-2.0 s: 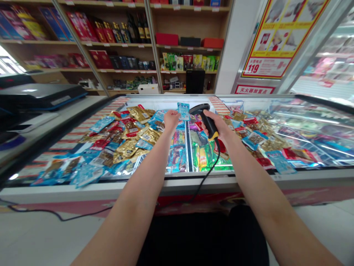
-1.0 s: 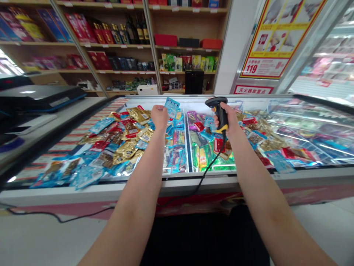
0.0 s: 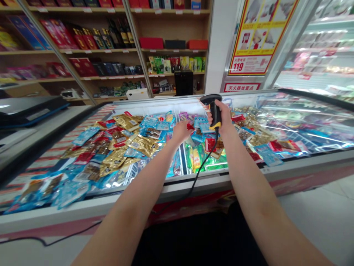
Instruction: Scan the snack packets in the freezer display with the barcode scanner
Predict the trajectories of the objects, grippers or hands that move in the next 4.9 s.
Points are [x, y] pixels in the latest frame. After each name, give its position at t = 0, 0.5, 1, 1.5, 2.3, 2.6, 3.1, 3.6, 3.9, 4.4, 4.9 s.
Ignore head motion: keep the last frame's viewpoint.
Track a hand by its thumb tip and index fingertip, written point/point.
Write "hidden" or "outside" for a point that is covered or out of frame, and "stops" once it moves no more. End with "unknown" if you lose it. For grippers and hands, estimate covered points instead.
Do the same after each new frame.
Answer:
black and yellow barcode scanner: [214, 109] [207, 112] [196, 118] [196, 117] [197, 116] [201, 114] [208, 112] [215, 109] [216, 109] [214, 109] [205, 115]
red-edged snack packet: [190, 128] [184, 119] [173, 115] [172, 115] [172, 116] [166, 114] [152, 122] stops
small blue snack packet: [201, 122] [201, 122] [201, 122] [201, 122] [201, 122] [201, 122] [201, 122] [201, 122] [201, 122] [195, 119] [179, 117]
left hand: [192, 130]/[190, 123] [181, 126]/[180, 123] [175, 123]/[171, 121] [174, 124]/[169, 122] [174, 123]/[169, 122] [165, 119]/[162, 118] [150, 123]/[145, 118] [185, 123]/[186, 123] [197, 124]/[194, 128] [189, 122]/[189, 123] [174, 120]/[173, 120]
right hand: [214, 97]/[206, 105] [206, 102]/[200, 109] [195, 108]/[189, 116] [196, 106]/[190, 116] [198, 106]/[191, 115] [203, 102]/[196, 111] [210, 98]/[202, 109] [218, 96]/[210, 106] [219, 96]/[210, 105] [216, 96]/[207, 105] [204, 102]/[198, 111]

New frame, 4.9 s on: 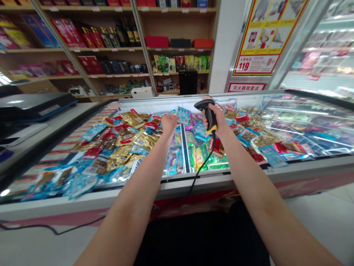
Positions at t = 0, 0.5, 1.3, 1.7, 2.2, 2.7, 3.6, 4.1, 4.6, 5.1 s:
black and yellow barcode scanner: [209, 114] [198, 119] [198, 120] [202, 116] [222, 109] [224, 108] [206, 114] [197, 121] stops
small blue snack packet: [184, 115] [173, 112] [173, 112] [170, 112] [165, 119] [160, 126] [160, 126] hidden hidden hidden
blue snack packet: [200, 129] [200, 129] [200, 129] [200, 129] [200, 129] [205, 130] [181, 117] [171, 114] stops
left hand: [178, 118]/[178, 119] [170, 117]/[168, 117] [169, 117]/[167, 117] [163, 116]/[163, 115] [156, 116]/[154, 110] [208, 135]/[195, 127] [180, 121]/[177, 117] [173, 117]/[169, 114] stops
right hand: [209, 102]/[202, 110] [196, 109]/[193, 119] [195, 109]/[192, 121] [201, 105]/[195, 116] [227, 96]/[217, 105] [226, 95]/[217, 104] [204, 103]/[198, 112] [193, 111]/[191, 121] stops

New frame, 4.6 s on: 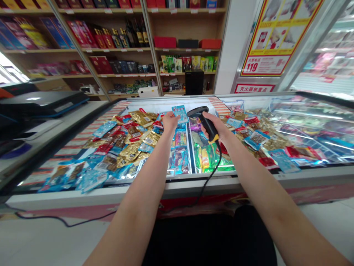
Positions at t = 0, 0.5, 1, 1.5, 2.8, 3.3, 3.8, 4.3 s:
black and yellow barcode scanner: [205, 121] [205, 121] [207, 120] [218, 114] [230, 111] [223, 113] [211, 119] [209, 121]
blue snack packet: [180, 114] [179, 114] [178, 114] [162, 119] [155, 123] stops
blue-edged clear snack packet: hidden hidden hidden [208, 135] [210, 130] [196, 120] [187, 118] [187, 120]
left hand: [180, 117]/[178, 115] [180, 117]/[178, 114] [178, 117]/[176, 113] [158, 114]/[153, 106] [211, 135]/[204, 129] [191, 126]/[191, 120] [183, 119]/[183, 116] [184, 121]/[184, 118]
right hand: [202, 110]/[199, 122] [203, 111]/[199, 122] [204, 110]/[200, 121] [218, 101]/[209, 111] [234, 98]/[223, 106] [223, 100]/[214, 109] [209, 108]/[204, 118] [206, 110]/[203, 120]

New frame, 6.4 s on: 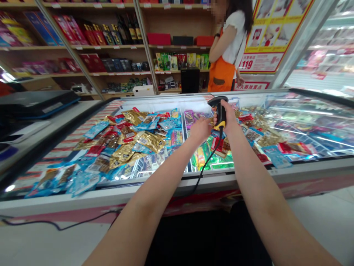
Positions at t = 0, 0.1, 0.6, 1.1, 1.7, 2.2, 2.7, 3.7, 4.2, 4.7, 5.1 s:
black and yellow barcode scanner: [220, 111] [220, 111] [220, 110] [219, 111] [219, 111] [211, 115] [207, 119] [208, 116] [212, 114] [215, 113] [221, 110]
gold snack packet: [211, 122] [211, 122] [211, 122] [208, 121] [207, 122] [198, 119] [186, 116] [185, 114] [167, 131] [145, 153] [145, 153]
left hand: [211, 126]/[211, 124] [215, 128]/[215, 127] [213, 129]/[207, 123] [203, 129]/[206, 128] [206, 129]/[203, 121] unknown
right hand: [222, 97]/[211, 106] [221, 97]/[211, 106] [220, 98]/[211, 106] [220, 98]/[210, 106] [219, 98]/[210, 107] [208, 104]/[203, 114] [202, 109]/[202, 120] [205, 105]/[202, 116] [211, 100]/[204, 112] [214, 100]/[207, 110] [222, 98]/[212, 106]

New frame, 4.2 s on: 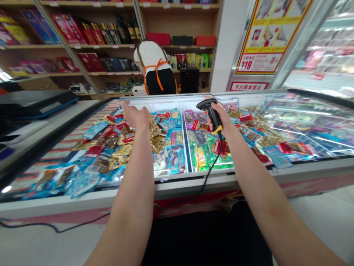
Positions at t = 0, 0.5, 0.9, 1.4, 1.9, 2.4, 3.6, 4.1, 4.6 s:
black and yellow barcode scanner: [213, 114] [216, 113] [222, 110] [219, 112] [215, 113] [212, 114] stops
gold snack packet: [168, 131] [145, 154] stops
red-edged snack packet: [201, 126] [201, 126] [201, 126] [206, 123] [197, 117] [191, 115] [192, 115] [191, 116] [180, 126]
left hand: [147, 108]/[136, 103] [183, 117]/[183, 112] [214, 130]/[212, 125] [210, 127]/[196, 125] [194, 122]/[191, 123] [189, 122]/[188, 122] stops
right hand: [212, 100]/[205, 112] [215, 100]/[208, 109] [223, 98]/[213, 106] [219, 99]/[211, 108] [216, 103]/[208, 109] [213, 102]/[205, 110] [212, 103]/[205, 110] [211, 102]/[205, 110] [214, 101]/[206, 109]

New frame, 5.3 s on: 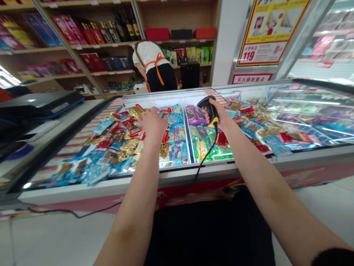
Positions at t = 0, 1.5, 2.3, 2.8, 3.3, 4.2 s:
black and yellow barcode scanner: [211, 110] [216, 154] [212, 158] [212, 161] [213, 160] [242, 151]
red and gold snack packet: [222, 139] hidden [184, 136] [185, 137] [186, 135] [166, 145]
right hand: [209, 97]/[203, 106] [210, 150]/[210, 150] [204, 164]/[211, 163] [205, 167]/[212, 167] [204, 163]/[212, 168] [235, 141]/[238, 146]

